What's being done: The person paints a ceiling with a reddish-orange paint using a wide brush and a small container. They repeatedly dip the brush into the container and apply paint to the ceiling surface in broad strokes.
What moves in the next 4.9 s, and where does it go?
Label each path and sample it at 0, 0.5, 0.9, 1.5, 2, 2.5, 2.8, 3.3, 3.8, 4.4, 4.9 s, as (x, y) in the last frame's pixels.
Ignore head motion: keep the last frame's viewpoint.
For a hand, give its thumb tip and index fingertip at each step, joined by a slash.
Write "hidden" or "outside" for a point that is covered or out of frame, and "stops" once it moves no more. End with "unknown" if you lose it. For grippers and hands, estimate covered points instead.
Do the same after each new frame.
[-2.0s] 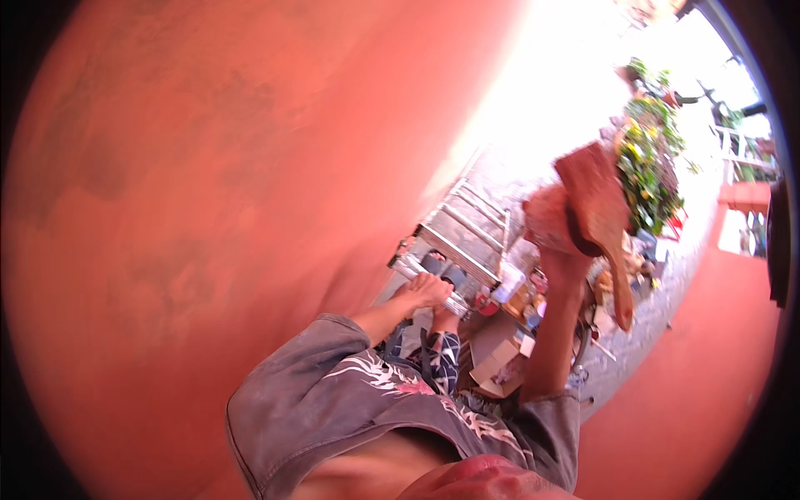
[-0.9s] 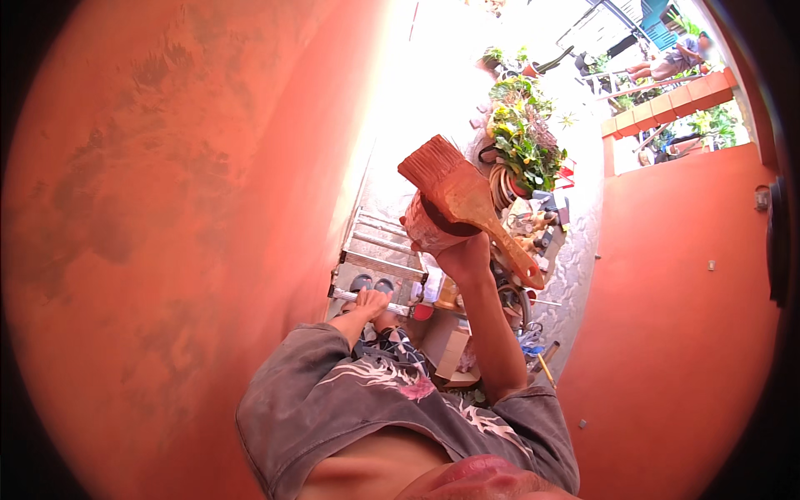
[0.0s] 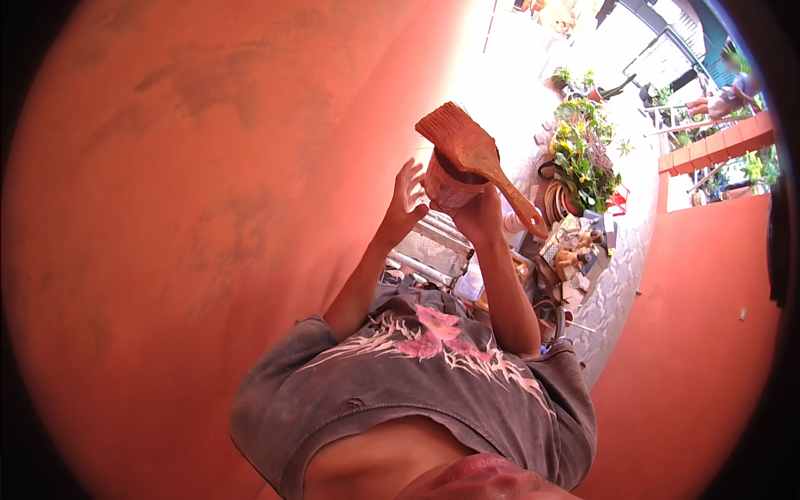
wide wooden paintbrush: (475, 152) (457, 149) (436, 152) (406, 142) (372, 147) (363, 102) (390, 61) (359, 86) (376, 74) (477, 56) (547, 103)
small plastic paint container: (452, 182) (439, 183) (427, 176) (398, 175) (366, 179) (348, 172) (333, 217) (295, 276) (316, 250) (368, 164) (403, 133)
left hand: (431, 209)/(415, 164) (463, 220)/(425, 150) (449, 203)/(408, 153) (428, 194)/(383, 152) (396, 200)/(348, 160) (384, 206)/(325, 171) (373, 245)/(312, 217) (342, 285)/(279, 272) (364, 263)/(303, 245) (407, 200)/(355, 157) (428, 173)/(394, 130)
right hand: (480, 164)/(449, 154) (467, 164)/(438, 156) (453, 163)/(426, 157) (434, 165)/(424, 133) (399, 213)/(391, 160) (416, 109)/(407, 110) (420, 84)/(420, 64) (382, 108)/(382, 98) (432, 78)/(412, 73) (506, 84)/(487, 74) (558, 143)/(552, 128)

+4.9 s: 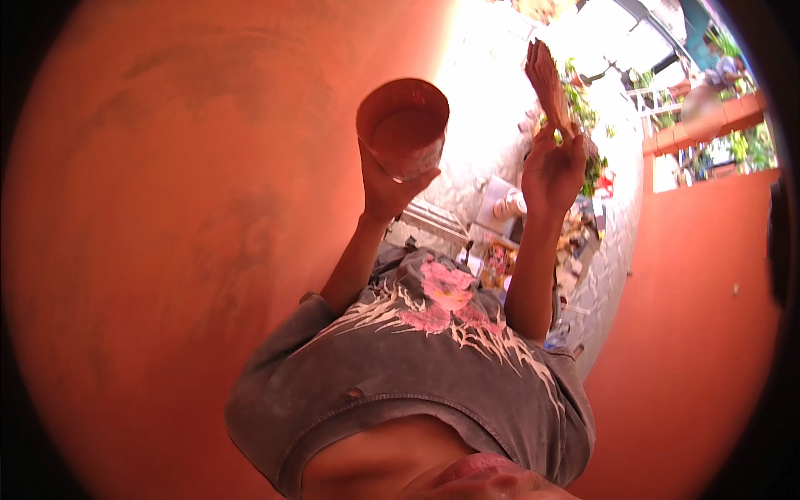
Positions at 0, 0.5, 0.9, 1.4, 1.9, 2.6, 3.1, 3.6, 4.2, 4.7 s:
wide wooden paintbrush: (552, 95) (527, 172) (533, 141) (450, 129) (434, 135) (405, 139) (370, 160) (378, 155) (427, 93) (424, 93)
small plastic paint container: (404, 129) (386, 98) (402, 126) (421, 164) (414, 168) (390, 170) (358, 185) (387, 134) (417, 111) (413, 120)
left hand: (432, 170)/(394, 126) (422, 131)/(391, 93) (434, 164)/(389, 116) (448, 182)/(402, 138) (440, 181)/(391, 140) (425, 188)/(380, 151) (415, 188)/(404, 159) (432, 170)/(428, 153) (462, 124)/(449, 98) (459, 127)/(446, 107)
right hand: (565, 135)/(557, 120) (546, 202)/(541, 190) (560, 177)/(551, 160) (490, 143)/(491, 139) (485, 144)/(485, 142) (448, 189)/(449, 174) (412, 215)/(414, 216) (412, 236)/(417, 241) (421, 234)/(423, 244) (423, 236)/(425, 246)

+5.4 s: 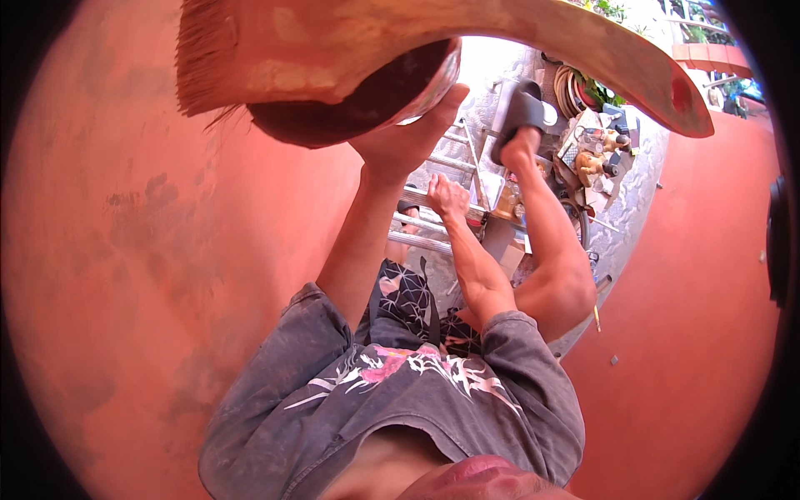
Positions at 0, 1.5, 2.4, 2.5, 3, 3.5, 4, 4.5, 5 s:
wide wooden paintbrush: (369, 27) (392, 74) (345, 73) (340, 73) (361, 60) (342, 50) (325, 40) (299, 24) (199, 114)
small plastic paint container: (369, 94) (388, 120) (351, 121) (350, 123) (367, 107) (358, 110) (345, 109) (330, 98) (299, 123)
left hand: (466, 87)/(429, 48) (425, 114)/(375, 78) (421, 123)/(299, 66) (424, 128)/(293, 66) (421, 109)/(299, 94) (416, 115)/(298, 102) (406, 116)/(290, 98) (401, 106)/(272, 101) (381, 111)/(240, 136)
right hand: (433, 176)/(438, 185) (392, 185)/(396, 178) (405, 175)/(400, 169) (404, 174)/(400, 168) (399, 166)/(393, 157) (387, 156)/(380, 143) (376, 82)/(357, 62) (469, 123)/outside (421, 146)/(301, 126)

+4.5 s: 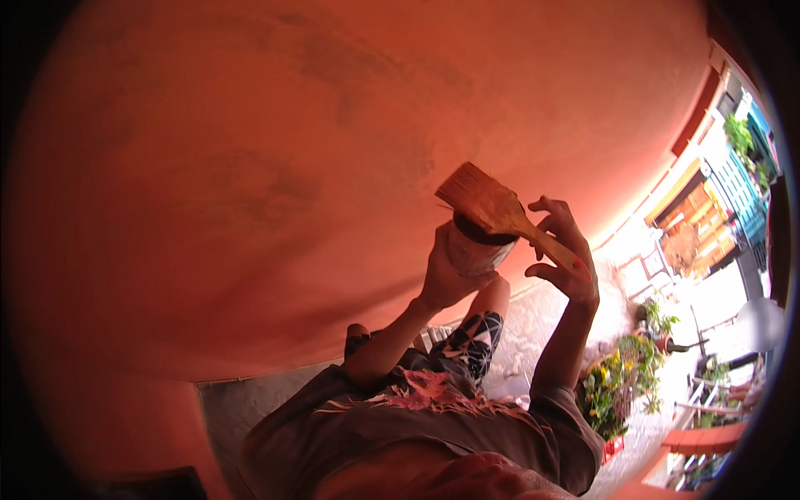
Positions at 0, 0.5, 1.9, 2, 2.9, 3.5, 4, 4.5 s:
wide wooden paintbrush: (502, 212) (504, 205) (539, 135) (541, 137) (570, 120) (587, 100) (594, 69) (581, 77)
small plastic paint container: (479, 245) (469, 237) (472, 218) (472, 218) (473, 219) (478, 222) (483, 223) (473, 216)
left hand: (494, 275)/(463, 221) (491, 265)/(450, 214) (496, 258)/(460, 217) (496, 256)/(460, 214) (494, 258)/(457, 214) (493, 265)/(465, 214) (483, 269)/(465, 203) (479, 269)/(471, 189)
right hand: (521, 279)/(538, 197) (515, 258)/(511, 227) (581, 152)/(566, 136) (579, 153)/(564, 138) (599, 140)/(582, 127) (615, 124)/(593, 106) (616, 90)/(596, 68) (594, 78)/(584, 72)

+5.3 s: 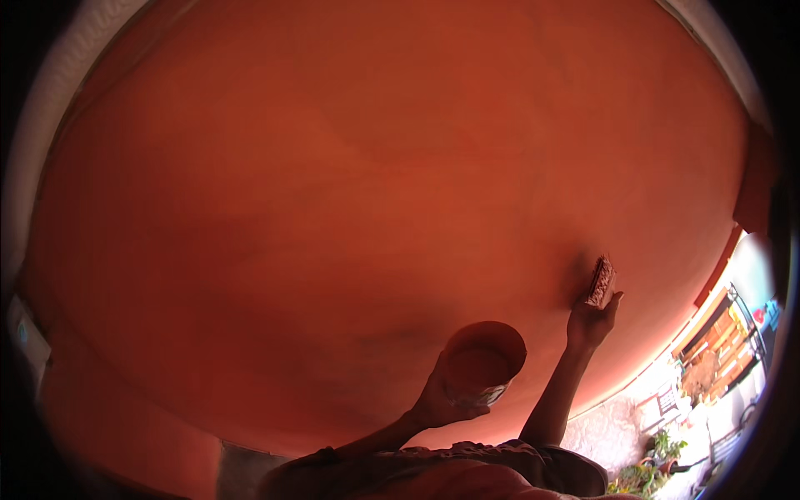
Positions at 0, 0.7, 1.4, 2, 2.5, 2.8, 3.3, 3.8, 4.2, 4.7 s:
wide wooden paintbrush: (602, 282) (603, 272) (583, 270) outside (329, 43) (282, 1) outside outside (687, 46) outside
small plastic paint container: (481, 364) (459, 350) (435, 343) (386, 340) (376, 346) (366, 349) (363, 349) (393, 339) (382, 335) (391, 334)
left hand: (485, 408)/(465, 344) (473, 396)/(439, 340) (459, 395)/(438, 345) (423, 378)/(370, 343) (415, 377)/(359, 349) (409, 382)/(351, 353) (406, 386)/(351, 354) (431, 383)/(382, 342) (420, 377)/(379, 337) (427, 375)/(378, 337)
right hand: (618, 288)/(603, 271) (618, 280)/(605, 260) (613, 277)/(601, 265) outside (351, 15)/(349, 19) outside outside outside (710, 42)/(705, 50) unknown

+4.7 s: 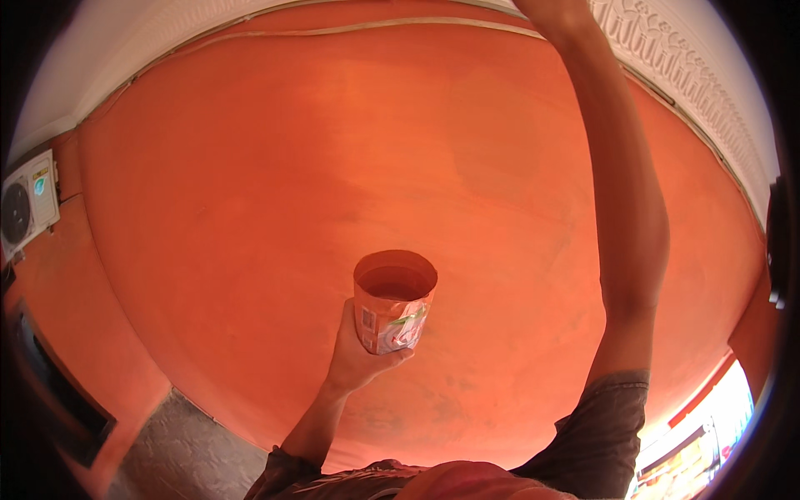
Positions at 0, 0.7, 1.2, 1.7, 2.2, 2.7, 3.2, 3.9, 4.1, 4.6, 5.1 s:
wide wooden paintbrush: (651, 82) (574, 5) outside (504, 37) (569, 39) (435, 18) (284, 20) (482, 63) (467, 54) outside (595, 63)
small plastic paint container: (392, 301) (382, 301) (379, 302) (384, 301) (378, 303) (377, 306) (373, 308) (372, 298) (367, 300) (354, 299) (352, 299)
left hand: (410, 348)/(381, 301) (401, 350)/(372, 301) (399, 350)/(369, 306) (406, 348)/(374, 303) (400, 353)/(372, 308) (404, 348)/(362, 306) (407, 350)/(366, 314) (401, 343)/(361, 303) (398, 343)/(357, 302) (391, 344)/(349, 307) (388, 344)/(350, 299)
right hand: outside outside/(591, 9) outside (511, 49)/(489, 27) (585, 59)/(569, 41) (456, 11)/outside (313, 8)/(284, 3) (507, 38)/(504, 38) (490, 35)/(494, 33) outside (613, 52)/(617, 59)

